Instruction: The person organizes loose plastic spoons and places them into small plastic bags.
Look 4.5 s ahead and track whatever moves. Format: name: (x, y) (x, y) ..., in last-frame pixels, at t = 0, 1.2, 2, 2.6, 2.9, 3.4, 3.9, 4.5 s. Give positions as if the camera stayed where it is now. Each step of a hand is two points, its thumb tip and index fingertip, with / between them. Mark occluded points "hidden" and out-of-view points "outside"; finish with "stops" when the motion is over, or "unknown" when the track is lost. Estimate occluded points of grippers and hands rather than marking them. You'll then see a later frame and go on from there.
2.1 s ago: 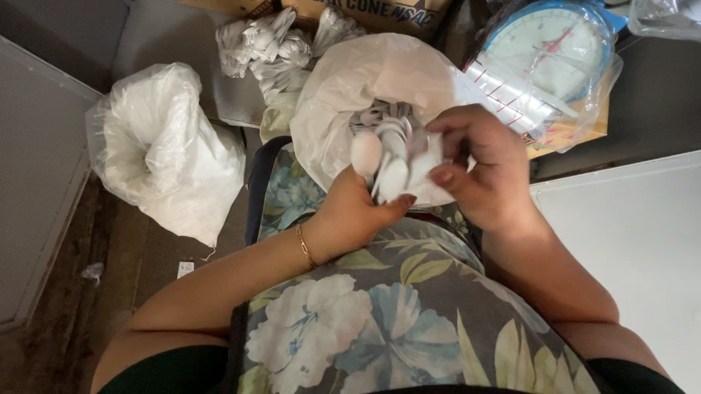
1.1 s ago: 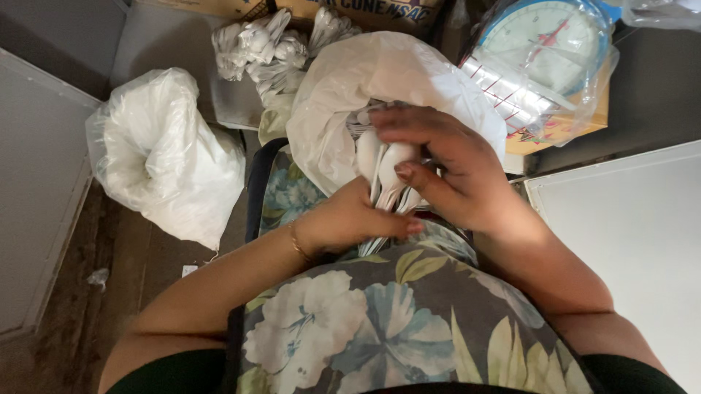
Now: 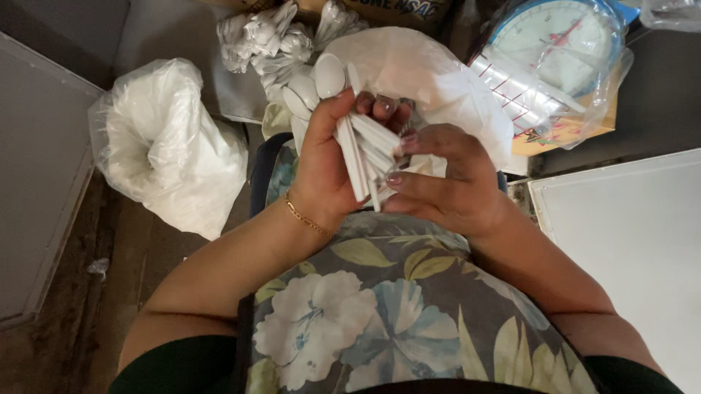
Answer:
bunch of white plastic spoons: (348, 134) (413, 191) (415, 173) (394, 182) (387, 170) (417, 180) (447, 209) outside
single white plastic spoon: hidden hidden (398, 141) (532, 118) (429, 186) hidden hidden hidden
left hand: (347, 92)/(356, 115) (417, 240)/(437, 204) (408, 199)/(401, 153) (401, 227)/(415, 175) (404, 223)/(419, 203) (423, 229)/(426, 166) (423, 252)/(443, 218) (656, 177)/outside
right hand: (387, 211)/(398, 181) (419, 196)/(435, 143) (392, 202)/(413, 131) (571, 102)/(562, 98) (453, 160)/(451, 147) (385, 189)/(410, 139) (450, 245)/(437, 177) (687, 153)/outside

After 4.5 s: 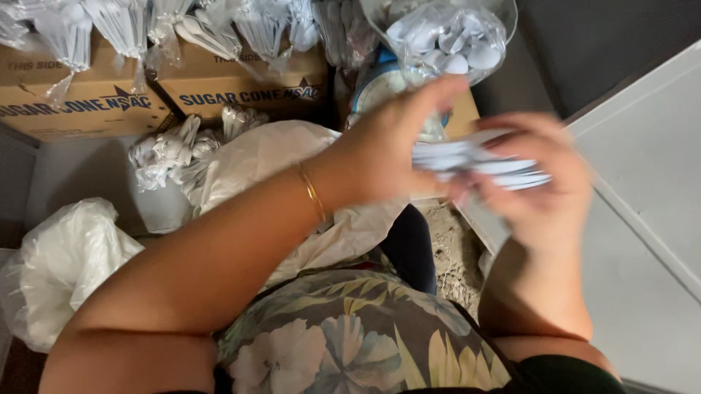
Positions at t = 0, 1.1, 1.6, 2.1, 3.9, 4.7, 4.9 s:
bunch of white plastic spoons: (482, 161) (559, 46) hidden hidden hidden hidden hidden
clear plastic bag of spoons: (447, 42) (505, 60) (459, 40) (459, 34) (496, 86) stops
large white bag of loose spoons: (290, 192) (290, 192) (290, 192) (290, 192) (290, 192) (314, 198) (317, 193)
left hand: (464, 200)/(464, 78) outside/(545, 24) (425, 9)/(430, 1) outside unknown
right hand: (477, 177)/(497, 151) (530, 42)/(579, 12) (523, 76)/(519, 41) (531, 78)/(523, 63) (393, 206)/(383, 204) (322, 214)/(316, 200) (319, 210)/(316, 195)

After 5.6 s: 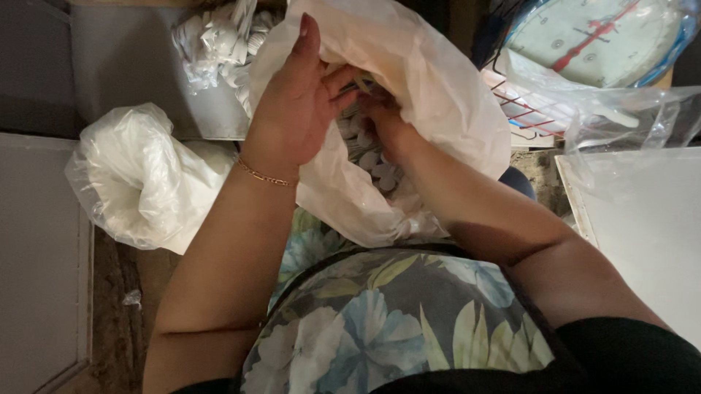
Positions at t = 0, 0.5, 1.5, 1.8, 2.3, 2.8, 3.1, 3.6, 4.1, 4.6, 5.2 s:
bunch of white plastic spoons: hidden hidden hidden hidden hidden (368, 122) (388, 96) (370, 129) (381, 116) (416, 119) (388, 203)
large white bag of loose spoons: (383, 123) (383, 123) (405, 119) (403, 122) (389, 131) (363, 139) (360, 156) stops
left hand: (301, 28)/(341, 20) (329, 38)/(342, 75) (370, 81)/(380, 79) (366, 92)/(373, 81) (363, 91)/(368, 76) (331, 61)/(349, 69) (376, 108)/(376, 79) (371, 117)/(366, 108) (357, 125)/(350, 122) (348, 103)/(336, 113) (403, 188)/(403, 165)
right hand: (356, 100)/(359, 75) (386, 89)/(394, 66) (355, 82)/(353, 48) (361, 84)/(361, 40) (359, 105)/(356, 51) (379, 158)/(388, 84) (373, 149)/(409, 75) (362, 152)/(382, 90) (374, 137)/(404, 89) (388, 158)/(400, 120) (373, 230)/(368, 194)

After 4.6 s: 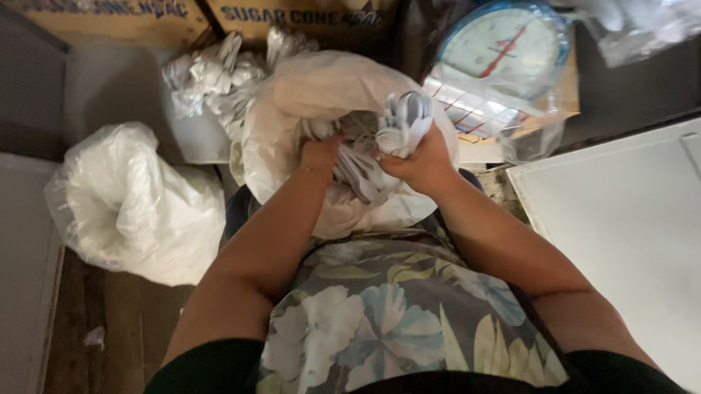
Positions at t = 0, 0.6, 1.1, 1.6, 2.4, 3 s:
bunch of white plastic spoons: (403, 125) (379, 199) (481, 155) (693, 34) outside outside
clear plastic bag of spoons: (641, 24) (641, 24) (641, 24) outside outside outside
left hand: (339, 117)/(326, 129) (393, 183)/(393, 163) (522, 116)/(536, 57) outside outside outside
right hand: (378, 159)/(388, 126) (366, 224)/(360, 194) (443, 190)/(435, 163) (640, 96)/(665, 40) (610, 17)/outside (622, 2)/outside

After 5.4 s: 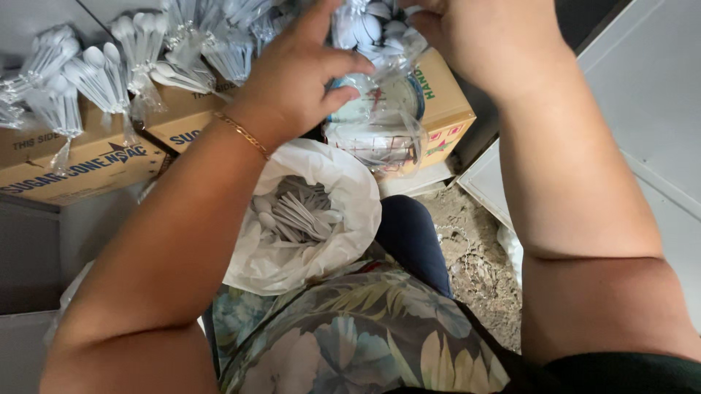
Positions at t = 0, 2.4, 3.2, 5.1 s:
clear plastic bag of spoons: (375, 35) hidden (374, 40) (379, 57)
left hand: (353, 100)/(365, 69) (357, 83)/(351, 54) (301, 234)/(325, 217) (328, 203)/(332, 177)

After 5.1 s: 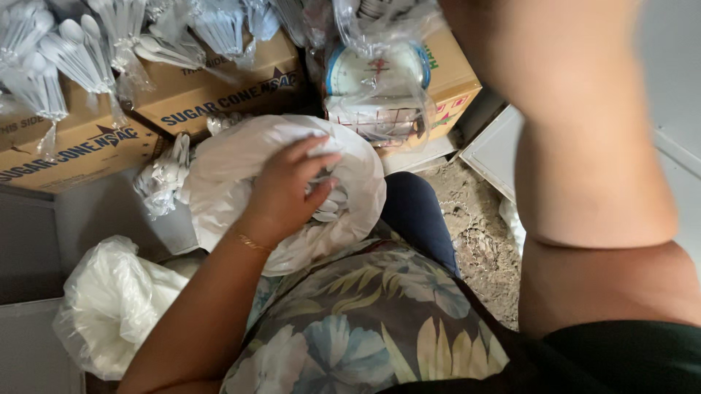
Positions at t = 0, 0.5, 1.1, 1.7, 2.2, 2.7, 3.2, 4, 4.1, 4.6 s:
clear plastic bag of spoons: (383, 22) (387, 14) outside (270, 195) (266, 219) (300, 318) (268, 267) (251, 251) (259, 271) (318, 251)
left hand: (332, 185)/(335, 159) (316, 171)/(317, 149) (324, 213)/(304, 160) (200, 204)/(198, 172) (254, 242)/(198, 211) (336, 277)/(316, 222) (326, 255)/(328, 234) (199, 265)/(218, 244) (264, 274)/(267, 248) (323, 264)/(327, 257)
right hand: (463, 38)/(471, 12) (471, 105)/(490, 11) outside (318, 156)/(303, 129) (322, 158)/(308, 155) (306, 345)/(285, 306) (252, 298)/(248, 264) (313, 227)/(306, 163) (316, 252)/(300, 198) (333, 219)/(333, 204)

